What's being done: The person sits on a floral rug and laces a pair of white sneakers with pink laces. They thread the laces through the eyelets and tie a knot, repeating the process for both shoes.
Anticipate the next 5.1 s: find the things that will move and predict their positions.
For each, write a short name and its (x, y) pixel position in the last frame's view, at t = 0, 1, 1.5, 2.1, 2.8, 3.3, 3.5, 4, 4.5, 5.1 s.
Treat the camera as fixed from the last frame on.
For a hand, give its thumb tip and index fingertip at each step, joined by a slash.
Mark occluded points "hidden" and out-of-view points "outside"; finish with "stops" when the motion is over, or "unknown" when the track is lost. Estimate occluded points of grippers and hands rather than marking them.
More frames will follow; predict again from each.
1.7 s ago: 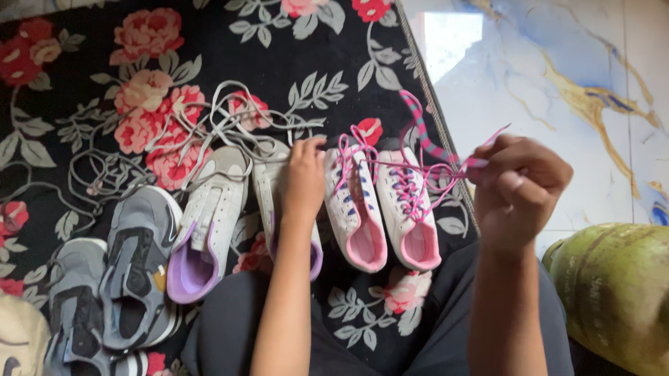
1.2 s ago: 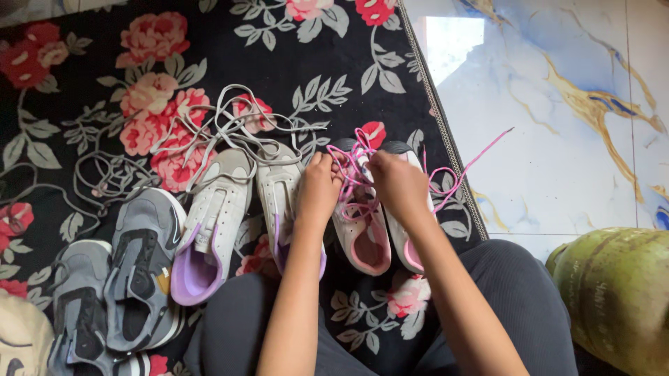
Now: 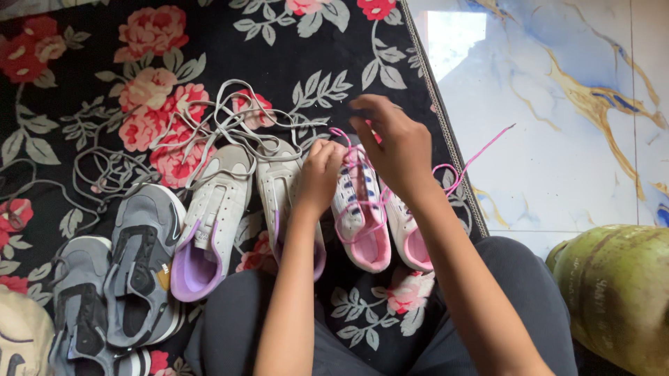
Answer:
pink shoelace: (358, 172) (348, 167) (347, 166) (354, 168) (363, 163) (356, 167) (353, 176) (348, 205) (353, 201) (384, 148)
left hand: (339, 148)/(344, 154) (338, 147)/(330, 151) (337, 154)/(332, 151) (353, 158)/(347, 157) (363, 150)/(371, 167) (360, 168)/(337, 174) (356, 164)/(351, 165) (324, 156)/(316, 171) (360, 178)/(331, 187) (350, 159)/(343, 173)
right hand: (351, 120)/(359, 106) (355, 164)/(359, 153) (353, 176)/(348, 151) (361, 169)/(364, 164) (365, 179)/(368, 150) (387, 163)/(387, 149) (365, 168)/(365, 150) (361, 165)/(365, 154) (374, 173)/(387, 152) (397, 119)/(393, 111)

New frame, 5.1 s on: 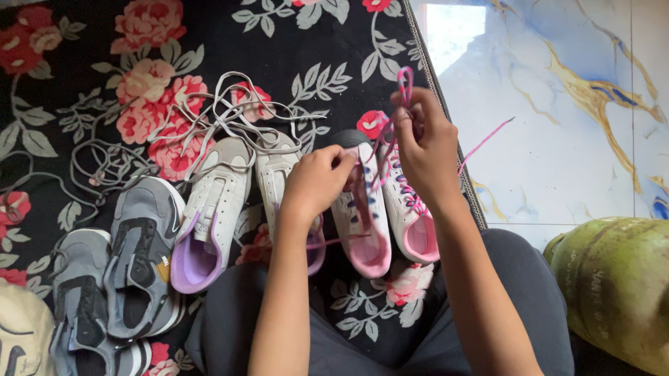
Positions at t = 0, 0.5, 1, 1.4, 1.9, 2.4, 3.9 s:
pink shoelace: (387, 141) (362, 139) (348, 148) (453, 222) (631, 334) outside (322, 161)
left hand: (352, 153)/(345, 167) (362, 169)/(361, 173) (316, 125)/(321, 111) (410, 216)/(382, 155) outside/(555, 292) unknown
right hand: (400, 111)/(397, 103) (405, 134)/(403, 127) (355, 197)/(360, 176) (525, 174)/(520, 187) outside outside (332, 164)/(334, 159)

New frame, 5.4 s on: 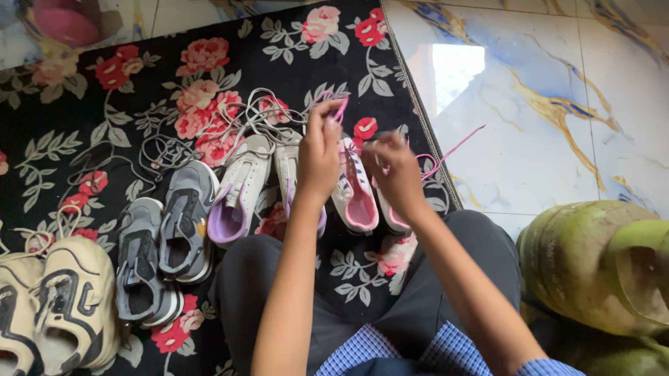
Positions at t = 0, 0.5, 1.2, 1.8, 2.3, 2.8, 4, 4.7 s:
white sneaker with pink lining: (354, 188) (349, 191) (350, 186) (379, 267) (379, 267) (379, 267) (367, 197) (357, 209)
pink shoelace: (341, 120) (341, 126) (359, 127) (375, 128) (377, 148) (352, 128) (360, 151) (357, 148)
left hand: (332, 121)/(337, 105) (322, 99)/(333, 92) outside (370, 140)/(373, 130) (384, 162)/(365, 129) (343, 100)/(341, 115) (362, 191)/(335, 164) (351, 193)/(341, 181)
right hand: (364, 160)/(364, 149) (342, 200)/(349, 166) (346, 196)/(351, 170) (389, 141)/(374, 119) (399, 110)/(395, 103) (367, 173)/(369, 124) (357, 150)/(355, 140) (371, 171)/(363, 142)

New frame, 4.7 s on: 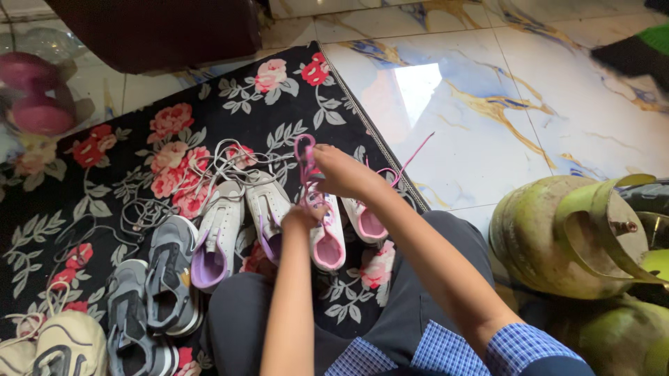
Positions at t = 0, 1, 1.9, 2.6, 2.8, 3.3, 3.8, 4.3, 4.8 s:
pink shoelace: (307, 167) (318, 122) (325, 159) (300, 163) (257, 174) (272, 142) (285, 127) (300, 151) (296, 172)
left hand: (317, 211)/(307, 201) (286, 117)/(278, 80) (327, 130)/(317, 111) (175, 97)/(188, 87) (53, 68)/(74, 64) (256, 77)/(251, 74) (251, 73)/(239, 60) (295, 153)/(292, 152) (312, 201)/(312, 197)
right hand: (315, 185)/(299, 160) (316, 110)/(318, 99) (317, 107)/(318, 99) (385, 54)/(377, 44) unknown

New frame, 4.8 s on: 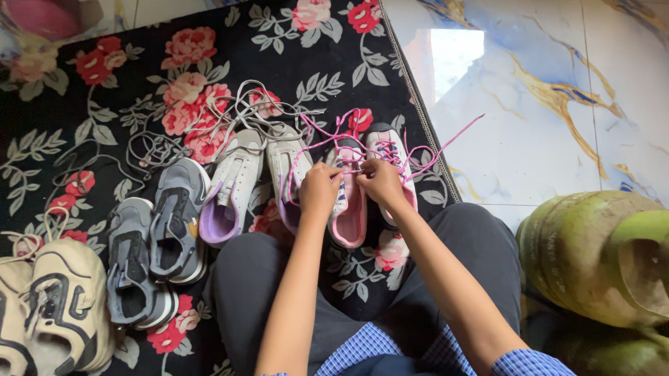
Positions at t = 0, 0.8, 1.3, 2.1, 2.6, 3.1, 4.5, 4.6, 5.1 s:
white sneaker with pink lining: (347, 195) (353, 198) (354, 196) (356, 198) (357, 198) (358, 199) (370, 165) (370, 165) (353, 200)
pink shoelace: (329, 141) (334, 145) (336, 142) (337, 143) (340, 144) (336, 143) (470, 77) (362, 126) (349, 143)
left hand: (343, 177)/(343, 172) (355, 172)/(348, 168) (361, 161)/(346, 166) (360, 178)/(352, 174) (356, 175)/(356, 172) (353, 175)/(351, 173) (478, 76)/(487, 63) (517, 115)/(541, 97) (348, 156)/(360, 144)
right hand: (361, 176)/(364, 167) (368, 178)/(366, 170) (368, 179)/(366, 171) (367, 181)/(365, 170) (368, 180)/(365, 169) (367, 179)/(365, 169) (457, 107)/(466, 88) (456, 108)/(476, 85) (363, 178)/(368, 171)

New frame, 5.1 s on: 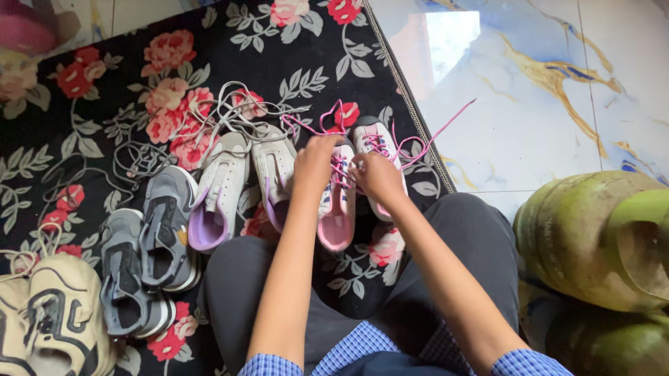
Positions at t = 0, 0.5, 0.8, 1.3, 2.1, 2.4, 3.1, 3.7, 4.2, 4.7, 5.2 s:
pink shoelace: (330, 136) (312, 119) (315, 146) (319, 161) (310, 158) (311, 157) (291, 152) (306, 149) (300, 153) (296, 133) (312, 154)
left hand: (330, 150)/(342, 136) (301, 104)/(293, 104) (303, 135)/(292, 126) (337, 184)/(320, 171) (316, 181)/(317, 174) (322, 174)/(322, 174) (250, 91)/(255, 84) (298, 145)/(301, 150) (320, 180)/(312, 178) (348, 125)/(352, 128) (330, 172)/(337, 161)
right hand: (349, 170)/(354, 162) (352, 171)/(356, 167) (355, 168)/(359, 167) (386, 128)/(387, 130) (334, 177)/(329, 171) (331, 177)/(333, 171) (342, 176)/(346, 161) (346, 174)/(350, 169) (346, 175)/(345, 163) (345, 174)/(349, 163) (352, 179)/(351, 174)

